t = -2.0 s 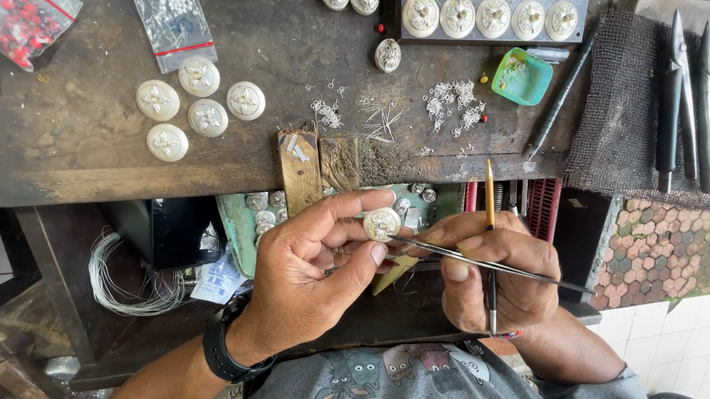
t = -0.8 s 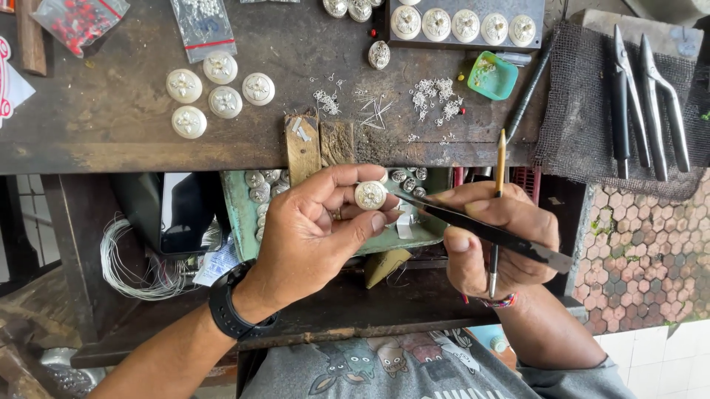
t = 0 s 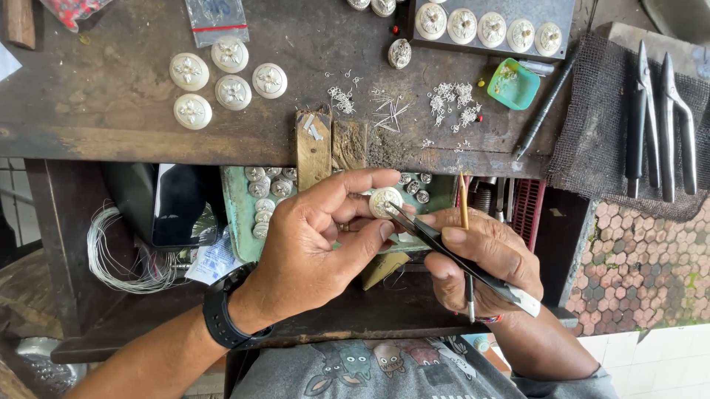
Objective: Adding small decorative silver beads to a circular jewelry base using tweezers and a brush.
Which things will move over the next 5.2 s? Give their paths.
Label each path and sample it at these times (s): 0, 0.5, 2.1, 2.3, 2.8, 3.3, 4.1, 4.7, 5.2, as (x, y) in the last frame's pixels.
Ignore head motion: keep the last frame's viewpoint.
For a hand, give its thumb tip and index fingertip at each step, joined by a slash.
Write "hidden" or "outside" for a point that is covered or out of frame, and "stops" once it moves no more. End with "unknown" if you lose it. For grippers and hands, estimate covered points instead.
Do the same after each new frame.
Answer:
round silver ornament disc: (386, 203) (384, 202) (386, 197) (390, 204) (399, 224) (401, 231) (395, 214) stops
long metal tweezers: (463, 262) (460, 258) (545, 237) (568, 224) (596, 232) (604, 229) (542, 248) (529, 263) (557, 290)
thin black and yellow brush: (466, 246) (463, 243) (534, 221) (566, 218) (593, 233) (605, 231) (547, 240) (538, 255) (561, 284)
left hand: (391, 228)/(399, 177) (388, 227)/(395, 177) (388, 222)/(397, 172) (393, 231)/(395, 186) (400, 252)/(403, 195) (401, 255)/(405, 203) (396, 239)/(400, 194) (395, 234)/(398, 186) (396, 236)/(394, 192)
right hand: (437, 264)/(452, 231) (438, 259)/(454, 233) (505, 223)/(527, 198) (541, 215)/(561, 194) (564, 218)/(584, 201) (572, 215)/(598, 205) (506, 231)/(543, 221) (493, 246)/(529, 231) (533, 284)/(536, 255)

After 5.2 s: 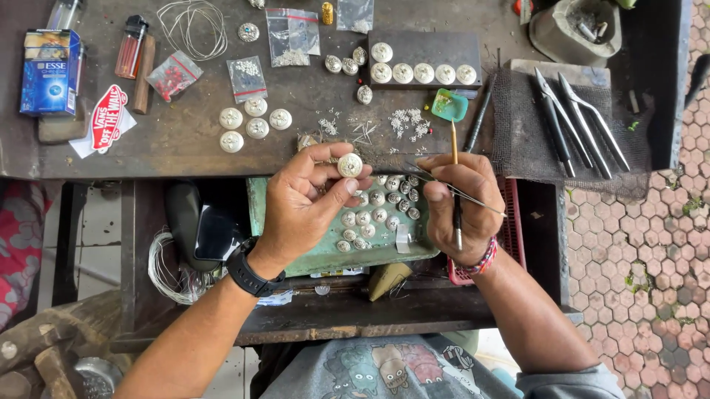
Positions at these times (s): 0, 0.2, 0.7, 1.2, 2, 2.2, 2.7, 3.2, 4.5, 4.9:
round silver ornament disc: (349, 165) (349, 168) (365, 195) (370, 200) (427, 46) (411, 39) (404, 51) stops
long metal tweezers: (455, 191) (460, 179) (409, 190) (393, 196) (452, 30) (433, 15) (420, 28) (417, 26) (403, 167) (397, 134)
thin black and yellow brush: (456, 186) (456, 178) (418, 180) (413, 184) (468, 21) (441, 1) (429, 15) (424, 16) (427, 175) (412, 145)
left hand: (355, 183)/(350, 154) (357, 185)/(350, 153) (361, 193)/(365, 163) (370, 199)/(375, 169) (342, 166)/(349, 146) (342, 164)/(349, 145) (343, 166)/(349, 147) (344, 168)/(350, 149) (356, 212)/(360, 198) (360, 222)/(368, 217)
right hand: (435, 186)/(439, 173) (441, 176)/(433, 171) (382, 190)/(395, 166) (378, 196)/(388, 167) (432, 39)/(440, 14) (420, 25)/(419, 4) (417, 37)/(409, 18) (414, 39)/(410, 16) (403, 176)/(400, 167) (385, 150)/(388, 148)

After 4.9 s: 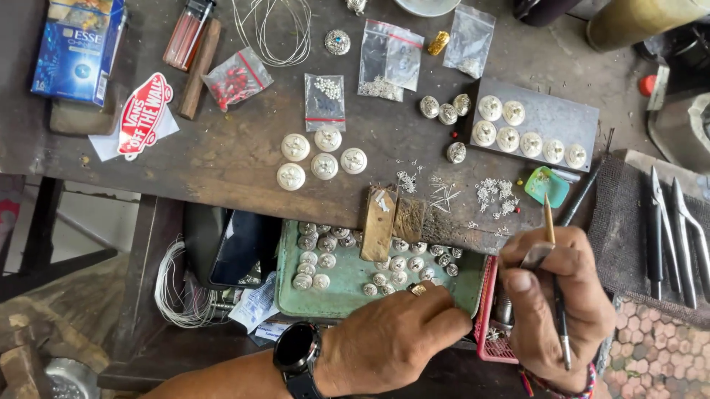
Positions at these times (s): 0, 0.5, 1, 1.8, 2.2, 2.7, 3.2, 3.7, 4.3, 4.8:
round silver ornament disc: (354, 161) (354, 161) (354, 161) (354, 161) (354, 161) (358, 166) (438, 218) (416, 247) (398, 263) (390, 264)
long metal tweezers: (535, 257) (566, 237) (583, 232) (422, 184) (405, 176) (415, 175) (533, 260) (507, 306) (637, 199) (643, 214)
thin black and yellow brush: (557, 283) (569, 257) (596, 254) (432, 200) (414, 192) (426, 195) (590, 280) (582, 320) (677, 243) (630, 249)
left hand: (441, 327)/(459, 330) (442, 318)/(451, 326) (387, 275)/(377, 244) (432, 352)/(443, 343) (438, 344)/(442, 341) (441, 346)/(448, 338) (443, 283)/(426, 236) (449, 283)/(445, 228) (457, 283)/(443, 246) (440, 281)/(435, 237)
right hand: (515, 273)/(514, 265) (540, 239)/(561, 219) (569, 240)/(597, 219) (393, 181)/(404, 175) (378, 173)/(384, 166) (388, 174)/(397, 167) (528, 252)/(556, 254) (530, 297)/(556, 293) (666, 219)/(683, 208) (611, 223)/(618, 223)

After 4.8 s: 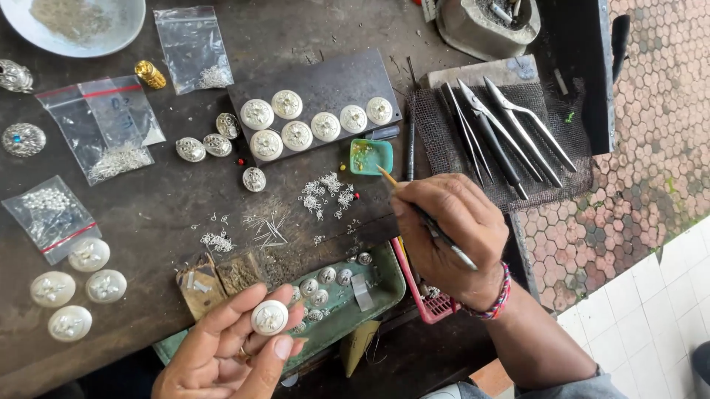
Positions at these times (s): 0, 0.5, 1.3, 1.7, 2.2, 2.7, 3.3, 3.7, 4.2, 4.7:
round silver ornament disc: (270, 317) (274, 322) (275, 321) (277, 314) (280, 307) (284, 310) stops
thin black and yellow brush: (426, 217) (400, 201) (403, 201) (408, 235) (363, 355) (341, 368) stops
left hand: (286, 339)/(264, 291) (288, 342)/(268, 299) (286, 340)/(271, 297) (290, 335)/(267, 291) (259, 350)/(249, 303) (265, 348)/(249, 306) stops
right hand: (399, 197)/(403, 195) (383, 187)/(379, 175) (388, 185)/(380, 178) (388, 222)/(384, 214) (343, 356)/(347, 339) (328, 372)/(320, 347) (318, 371)/(315, 349) (317, 373)/(316, 351) (325, 369)/(319, 349) (321, 368)/(316, 350)

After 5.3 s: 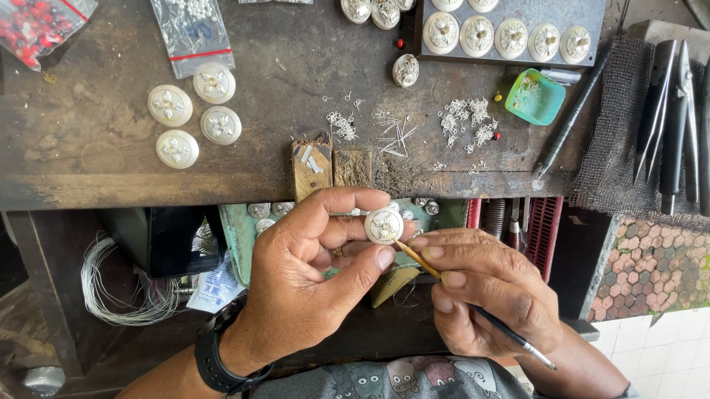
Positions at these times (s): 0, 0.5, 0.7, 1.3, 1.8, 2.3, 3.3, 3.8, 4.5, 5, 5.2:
round silver ornament disc: (384, 226) (384, 226) (390, 225) (399, 227) stops
long metal tweezers: (655, 111) (655, 111) (655, 111) (657, 105) (620, 227) (545, 203) (544, 203) (522, 199) (518, 206) (524, 196) (521, 196)
thin black and yellow brush: (473, 304) (468, 308) (501, 312) outside (670, 209) (587, 182) (579, 185) (553, 185) (555, 182) stops
left hand: (392, 252)/(386, 204) (390, 254)/(387, 205) (397, 253)/(390, 203) (408, 254)/(397, 206) (412, 247)/(401, 202) stops
right hand: (450, 296)/(449, 284) (441, 296)/(443, 285) (475, 312)/(480, 289) (675, 134)/(703, 110) (601, 207)/(639, 195) (545, 175)/(557, 166) (528, 181)/(554, 171) (510, 181)/(530, 168) (525, 178)/(525, 173) (520, 174)/(531, 166) (516, 176)/(527, 166)

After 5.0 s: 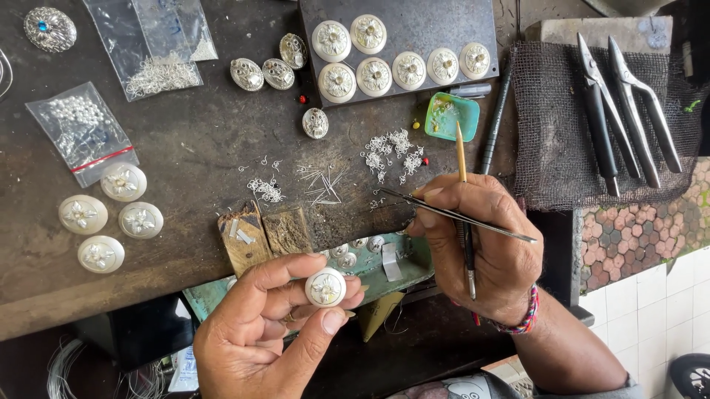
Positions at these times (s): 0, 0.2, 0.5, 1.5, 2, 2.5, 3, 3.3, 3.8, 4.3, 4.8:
round silver ornament disc: (325, 287) (324, 288) (324, 287) (302, 299) (294, 304) (298, 311) (303, 310) (295, 308) (285, 307) stops
long metal tweezers: (458, 217) (455, 219) (447, 223) (427, 377) (422, 332) (410, 300) (407, 291) (418, 307) (424, 384) (439, 360) (426, 384)
thin black and yellow brush: (466, 211) (463, 212) (455, 218) (415, 342) (422, 324) (411, 310) (409, 306) (419, 310) (416, 350) (431, 327) (419, 349)
left hand: (339, 307)/(322, 261) (338, 309)/(318, 261) (337, 308)/(318, 261) (320, 324)/(293, 279) (313, 329)/(281, 283) (318, 335)/(283, 289) (321, 336)/(288, 291) (314, 335)/(281, 288) (305, 333)/(274, 287) stops
right hand: (430, 212)/(438, 203) (425, 216)/(433, 204) (419, 218)/(424, 206) (389, 365)/(390, 356) (396, 345)/(407, 325) (386, 319)/(393, 299) (383, 317)/(391, 293) (395, 325)/(408, 300) (392, 364)/(394, 362) (411, 350)/(375, 327) (401, 366)/(359, 336)

